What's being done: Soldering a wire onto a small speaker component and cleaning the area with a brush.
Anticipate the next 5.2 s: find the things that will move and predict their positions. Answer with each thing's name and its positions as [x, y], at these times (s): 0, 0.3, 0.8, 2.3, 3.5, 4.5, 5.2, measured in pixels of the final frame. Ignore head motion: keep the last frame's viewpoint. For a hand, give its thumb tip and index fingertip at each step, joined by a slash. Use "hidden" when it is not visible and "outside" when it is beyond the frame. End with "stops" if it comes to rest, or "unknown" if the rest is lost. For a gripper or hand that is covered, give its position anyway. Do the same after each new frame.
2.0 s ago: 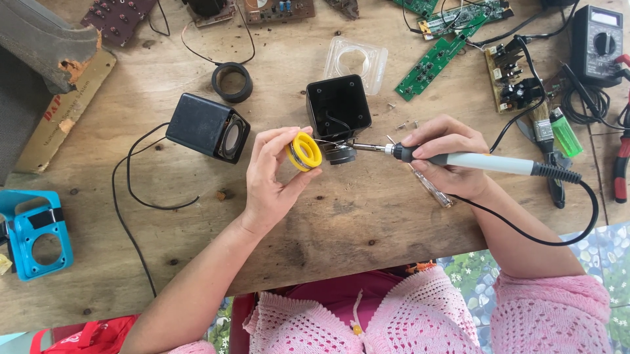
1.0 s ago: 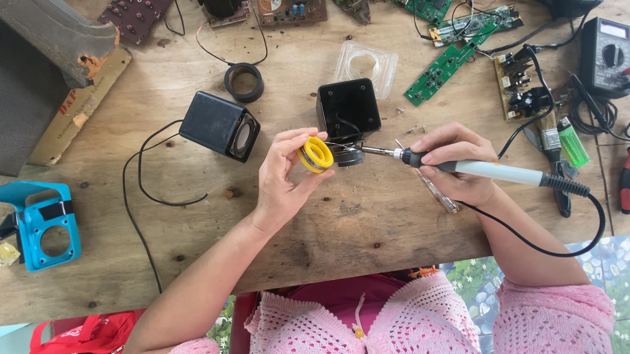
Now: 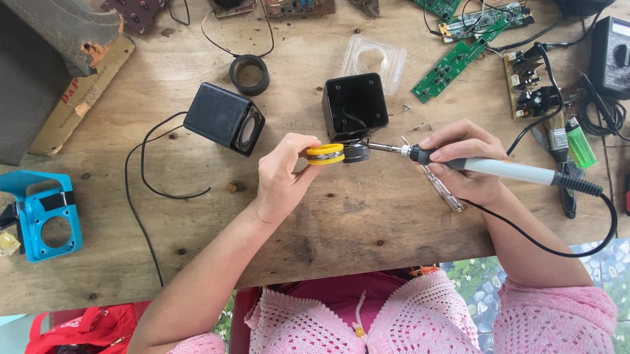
yellow solder spool: [325, 153] [329, 151] [332, 150] [340, 149] [342, 160] [335, 156] [335, 156]
left hand: [328, 157]/[320, 143] [327, 153]/[330, 135] [329, 157]/[331, 143] [342, 164]/[346, 145] [342, 169]/[348, 136] [348, 171]/[336, 140] [346, 170]/[332, 141]
right hand: [427, 165]/[432, 159] [425, 167]/[432, 160] [427, 167]/[432, 161] [424, 164]/[430, 159] [419, 171]/[424, 169] [430, 170]/[433, 166] [425, 167]/[429, 162]

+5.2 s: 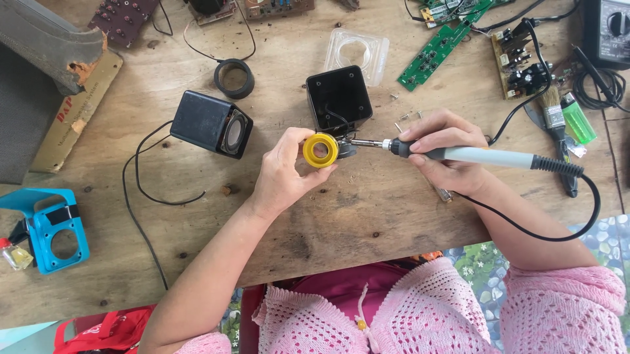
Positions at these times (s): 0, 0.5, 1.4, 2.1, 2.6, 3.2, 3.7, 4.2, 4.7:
soldering iron: [467, 154] [468, 152] [460, 157] [465, 162] [460, 166] [457, 172] [464, 158] [457, 164] [457, 168]
right hand: [408, 155]/[412, 150] [409, 152]/[412, 148] [405, 157]/[409, 152] [409, 160]/[414, 156] [403, 163]/[409, 159] [402, 167]/[406, 160] [411, 161]/[421, 150] [406, 165]/[416, 154] [413, 164]/[422, 156]

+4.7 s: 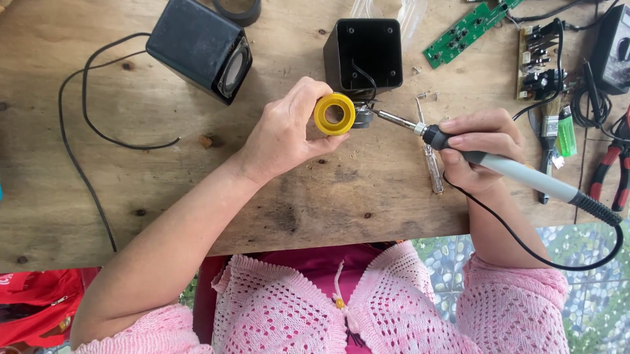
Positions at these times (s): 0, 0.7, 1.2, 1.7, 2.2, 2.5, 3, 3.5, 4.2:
soldering iron: [496, 163] [488, 169] [486, 171] [485, 174] [483, 176] [488, 179] [482, 174] stops
right hand: [448, 150]/[456, 143] [446, 155]/[454, 146] [445, 156]/[454, 149] [440, 158]/[449, 152] [438, 159]/[445, 156] [443, 163]/[452, 159] [436, 159]/[444, 152] [434, 159]/[441, 151] [431, 160]/[438, 154]

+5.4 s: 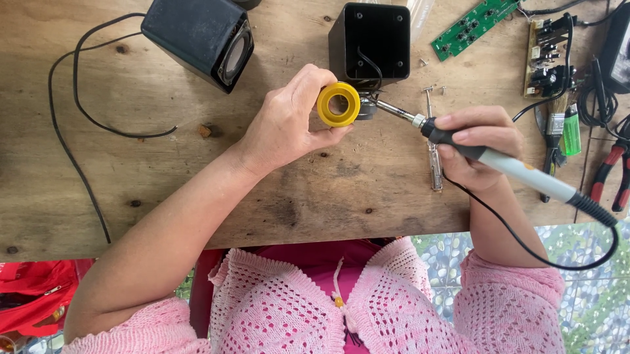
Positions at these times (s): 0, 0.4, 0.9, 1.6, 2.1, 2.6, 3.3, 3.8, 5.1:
yellow solder spool: [338, 104] [338, 104] [338, 102] [342, 103] [341, 103] [340, 104] [338, 105] [338, 97] [339, 86]
soldering iron: [495, 159] [509, 140] [507, 138] [517, 132] [533, 116] [532, 127] [517, 126] [515, 120] [521, 105]
left hand: [352, 123]/[339, 90] [353, 122]/[339, 88] [354, 122]/[341, 85] [354, 123]/[350, 79] [352, 129]/[348, 79] [353, 127]/[345, 79] [352, 125]/[346, 81] [356, 113]/[341, 86] [354, 91]/[330, 102]
right hand: [443, 147]/[462, 139] [470, 136]/[483, 123] [452, 132]/[471, 124] [456, 127]/[462, 125] [499, 111]/[475, 115] [490, 125]/[476, 127] [473, 112]/[462, 120] [475, 108]/[458, 117] [495, 87]/[466, 102]

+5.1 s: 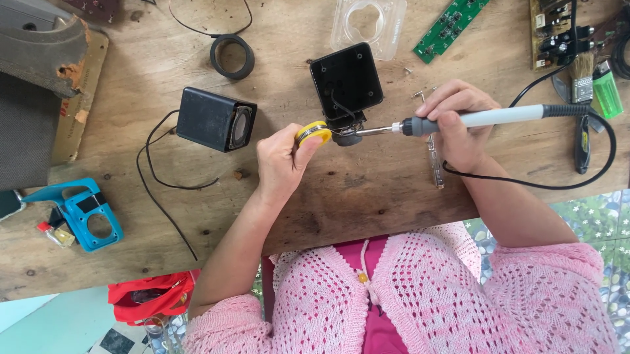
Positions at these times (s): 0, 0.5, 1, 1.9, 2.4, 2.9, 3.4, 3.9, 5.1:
yellow solder spool: [313, 134] [319, 135] [322, 138] [324, 138] [323, 139] [318, 143] [303, 138] [301, 140] [530, 90]
soldering iron: [475, 119] [479, 116] [479, 117] [478, 106] [477, 108] [520, 95] [571, 88] outside [616, 16]
left hand: [323, 138]/[311, 144] [329, 137]/[317, 148] [330, 138]/[321, 151] [331, 143]/[322, 151] [329, 142]/[320, 151] [320, 145]/[317, 146] [299, 137]/[309, 140] [297, 139]/[306, 145] [539, 84]/[497, 104]
right hand: [443, 111]/[430, 119] [455, 106]/[440, 116] [454, 105]/[439, 115] [461, 94]/[443, 107] [457, 96]/[439, 108] [520, 80]/[490, 88] [552, 65]/[566, 49] [609, 2]/outside [520, 203]/[500, 181]

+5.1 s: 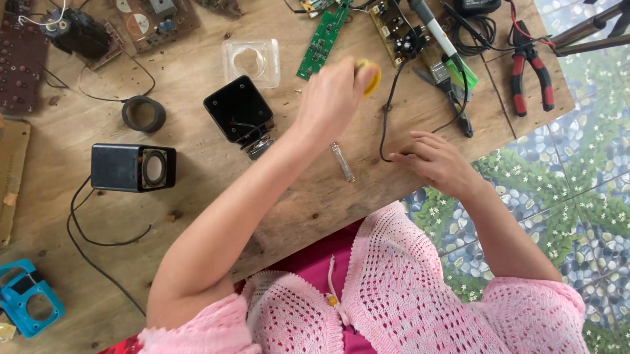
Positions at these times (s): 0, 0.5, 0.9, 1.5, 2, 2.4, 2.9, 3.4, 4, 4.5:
yellow solder spool: [368, 77] [380, 62] [361, 63] stops
open black speaker housing: [238, 108] [238, 108] [238, 108] [238, 108] [234, 110] [232, 111] [222, 113] stops
clear-handled screwdriver: [338, 154] [338, 154] [338, 154] [338, 154] [338, 154] [324, 149] [317, 170] [317, 170] [317, 170] hidden
left hand: [370, 70]/[354, 94] [386, 54]/[358, 49] [255, 89]/[242, 64] [241, 141]/[200, 89] [232, 145]/[192, 95] [230, 142]/[192, 96] [225, 142]/[187, 101] [227, 144]/[187, 105] [224, 147]/[180, 103] [237, 167]/[234, 149]
right hand: [410, 168]/[394, 157] [448, 148]/[444, 135] [502, 326]/[492, 326] [408, 267]/[393, 246] [324, 186]/[327, 150] [334, 163]/[327, 141] [265, 181]/[276, 138] [250, 172]/[268, 139] [269, 164]/[272, 141] [263, 166]/[265, 144]

